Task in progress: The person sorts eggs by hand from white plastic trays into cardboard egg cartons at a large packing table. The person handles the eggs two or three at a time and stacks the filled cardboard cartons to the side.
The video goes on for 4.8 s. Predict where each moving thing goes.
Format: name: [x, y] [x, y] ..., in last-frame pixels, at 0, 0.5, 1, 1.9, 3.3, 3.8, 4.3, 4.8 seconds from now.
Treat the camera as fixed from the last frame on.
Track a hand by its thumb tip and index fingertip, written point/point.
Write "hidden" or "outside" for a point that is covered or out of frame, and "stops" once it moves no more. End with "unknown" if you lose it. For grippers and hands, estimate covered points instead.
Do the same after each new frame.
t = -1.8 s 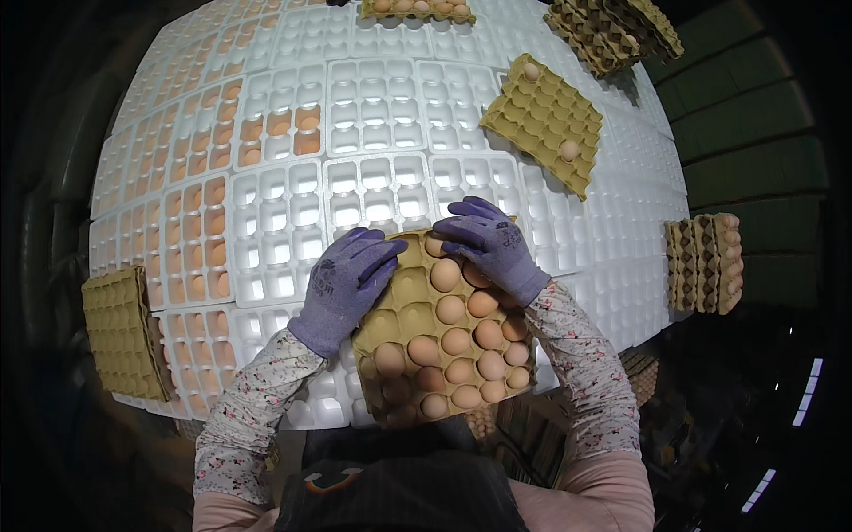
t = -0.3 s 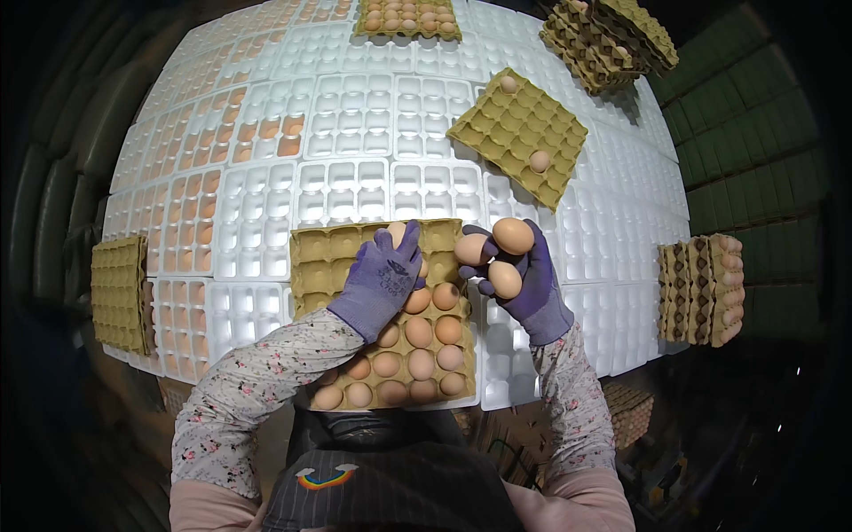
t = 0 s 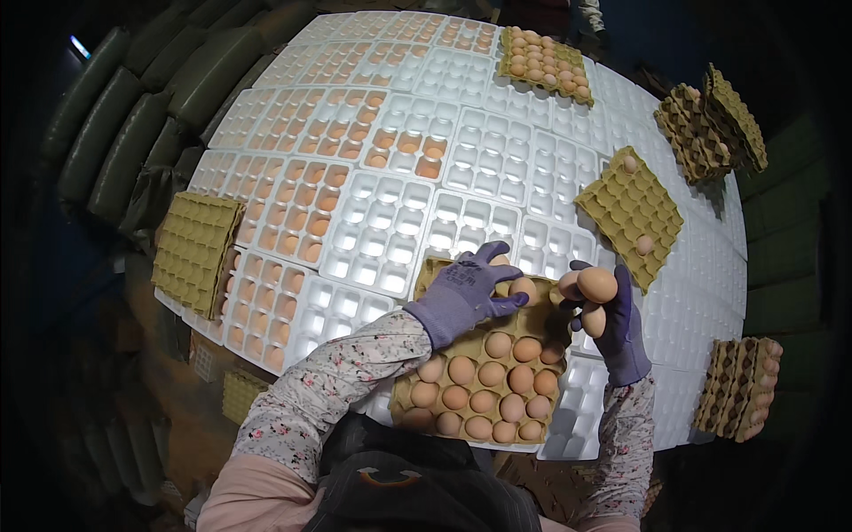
handful of brown eggs: [590, 295] [421, 193] hidden hidden hidden hidden hidden hidden
handful of brown eggs: [510, 278] [370, 170] [367, 192] [367, 192] [367, 192] hidden hidden hidden
handful of brown eggs: hidden hidden hidden [497, 373] [482, 400] [393, 211] hidden hidden
handful of brown eggs: hidden hidden hidden [423, 377] [396, 403] [342, 233] [349, 244] hidden
left hand: [509, 296]/[502, 267] [380, 195]/[382, 183] [367, 207]/[365, 181] [425, 380]/[438, 347] [403, 423]/[401, 395] [355, 247]/[344, 226] [353, 257]/[359, 225] [381, 281]/[384, 253]
right hand: [611, 266]/[572, 267] [410, 185]/[416, 179] [409, 215]/[397, 187] [477, 387]/[481, 364] [485, 402]/[478, 368] [388, 230]/[389, 209] [395, 272]/[396, 256] [497, 351]/[508, 329]

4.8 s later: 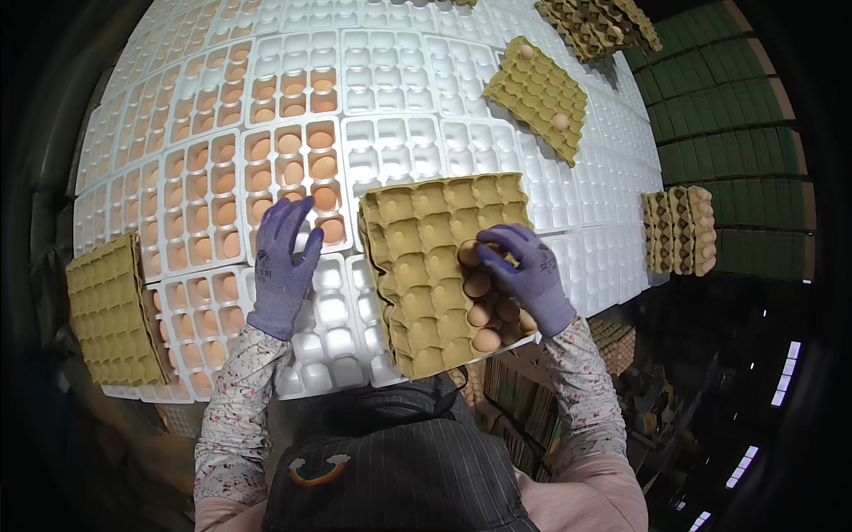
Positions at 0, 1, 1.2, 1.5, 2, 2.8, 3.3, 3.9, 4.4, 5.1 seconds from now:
handful of brown eggs: hidden [478, 275] [468, 246] [495, 274] [266, 322] [270, 303] stops
handful of brown eggs: [473, 254] [512, 241] [545, 228] [514, 256] [474, 274] [308, 277] stops
handful of brown eggs: hidden hidden hidden hidden hidden hidden [483, 326] [479, 335] [489, 317] [272, 342]
handful of brown eggs: hidden hidden hidden hidden hidden hidden [509, 323] [519, 297] [534, 307] [343, 307]
left hand: [322, 236]/[315, 204] [489, 281]/[481, 254] [471, 280]/[475, 253] [497, 282]/[486, 255] [284, 326]/[260, 310] [318, 310]/[302, 279] [402, 317]/[407, 292] [480, 346]/[473, 319] [497, 343]/[497, 312] [293, 356]/[272, 333]
right hand: [476, 261]/[477, 237] [519, 242]/[510, 217] [549, 237]/[538, 219] [514, 277]/[516, 253] [468, 303]/[462, 268] [295, 237]/[273, 205] [499, 321]/[498, 297] [522, 302]/[520, 269] [527, 327]/[530, 299] [344, 320]/[336, 295]

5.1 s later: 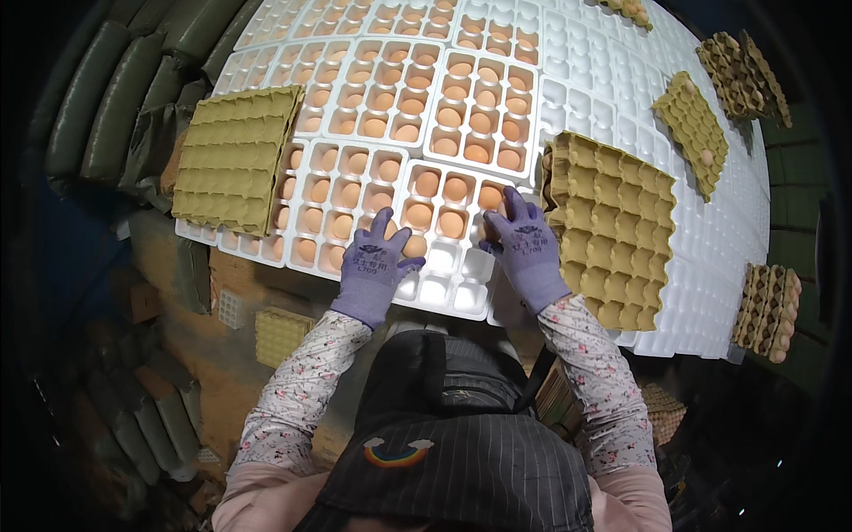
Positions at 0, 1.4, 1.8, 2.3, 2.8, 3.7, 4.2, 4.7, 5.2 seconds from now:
cardboard egg tray: [606, 233] [400, 116] [237, 152] [303, 95] hidden hidden hidden hidden hidden
handful of brown eggs: [402, 241] hidden [427, 259] hidden hidden hidden hidden hidden hidden
handful of brown eggs: [493, 229] hidden [486, 252] hidden hidden hidden hidden hidden hidden
left hand: [416, 264]/[405, 233] [348, 207]/[293, 195] [235, 203]/[210, 221] [283, 143]/[241, 150] unknown
right hand: [486, 245]/[489, 216] [657, 257]/[673, 226] [591, 269]/[611, 235] [586, 336]/[618, 313] [535, 426]/[553, 425] [535, 402]/[549, 403] [534, 393]/[549, 395] [531, 389]/[547, 391] [528, 372]/[547, 374]

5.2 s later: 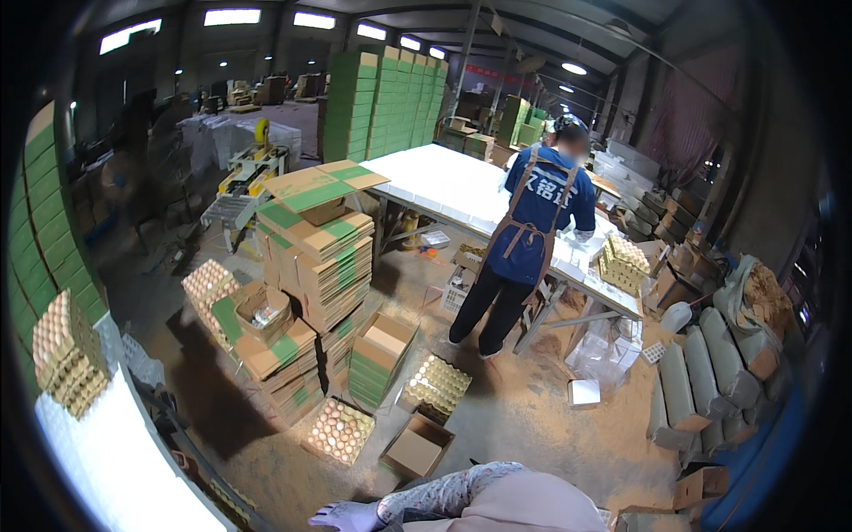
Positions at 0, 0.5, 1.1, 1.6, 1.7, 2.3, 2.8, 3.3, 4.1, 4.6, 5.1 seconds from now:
cardboard egg tray: outside outside outside outside [161, 527] [151, 504] stops
handful of brown eggs: hidden hidden hidden hidden hidden outside [154, 525] [161, 524] outside outside outside
right hand: outside/[309, 520] outside outside [136, 514]/[141, 515] [123, 482]/[127, 484] [148, 531]/outside outside/[158, 529] [172, 524]/[165, 529] outside outside outside

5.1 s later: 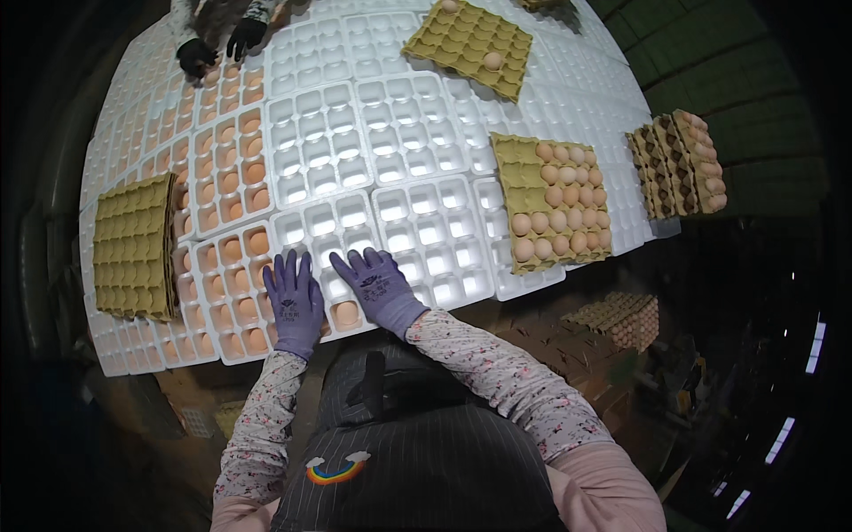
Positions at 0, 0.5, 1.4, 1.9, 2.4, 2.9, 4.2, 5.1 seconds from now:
handful of brown eggs: hidden [519, 234] [524, 161] [520, 166] [320, 295] [300, 280] hidden hidden
handful of brown eggs: hidden hidden [552, 236] [555, 152] [397, 255] [332, 252] hidden hidden
left hand: [310, 284]/[301, 255] [492, 239]/[501, 215] [530, 182]/[531, 162] [523, 167]/[508, 166] [342, 309]/[321, 290] [295, 241]/[284, 217] [586, 192]/[591, 172] [517, 147]/[515, 137]
right hand: [360, 287]/[335, 257] [504, 308]/[509, 289] [549, 242]/[541, 232] [549, 160]/[550, 148] [397, 280]/[390, 248] [327, 226]/[316, 204] [568, 294]/[568, 281] [596, 233]/[593, 219]

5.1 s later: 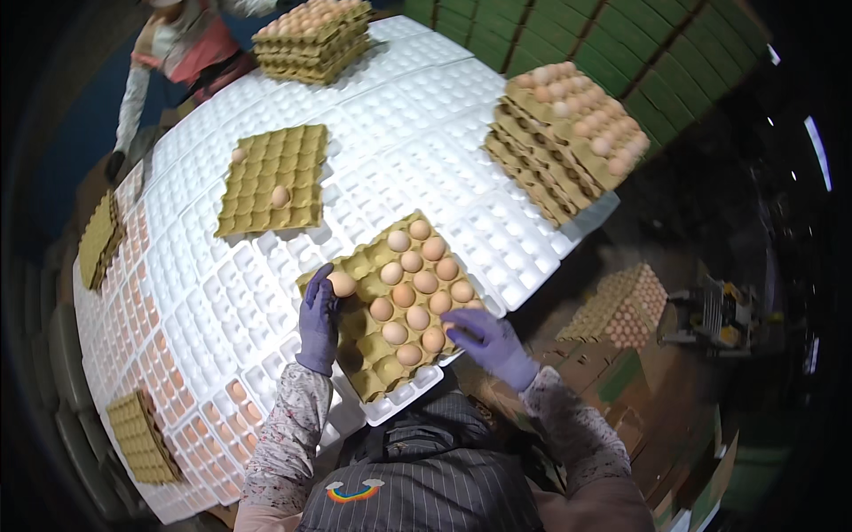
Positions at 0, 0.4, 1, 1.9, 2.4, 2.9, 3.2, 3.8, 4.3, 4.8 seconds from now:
handful of brown eggs: [339, 282] [393, 257] [388, 284] [197, 388] [205, 383] [205, 383] [205, 383] [205, 383] [205, 383] hidden
handful of brown eggs: hidden [416, 232] [417, 226] [223, 354] stops
handful of brown eggs: hidden hidden hidden hidden hidden hidden [378, 322] [381, 351] [365, 374] [196, 367]
handful of brown eggs: hidden hidden hidden hidden hidden hidden [406, 289] [440, 309] [426, 311] [230, 329]
left hand: [331, 284]/[332, 269] [398, 258]/[377, 240] [400, 293]/[387, 282] [217, 388]/[207, 375] [200, 347]/[190, 333] [309, 354]/[306, 332] [390, 325]/[382, 299] [399, 353]/[391, 331] [341, 364]/[373, 355] [213, 370]/[198, 362]
right hand: [447, 336]/[442, 318] [419, 230]/[410, 218] [430, 243]/[411, 231] [235, 365]/[227, 353] [214, 338]/[197, 327] [383, 356]/[372, 339] [407, 291]/[394, 274] [447, 334]/[426, 315] [421, 277]/[401, 312] [228, 330]/[231, 318]

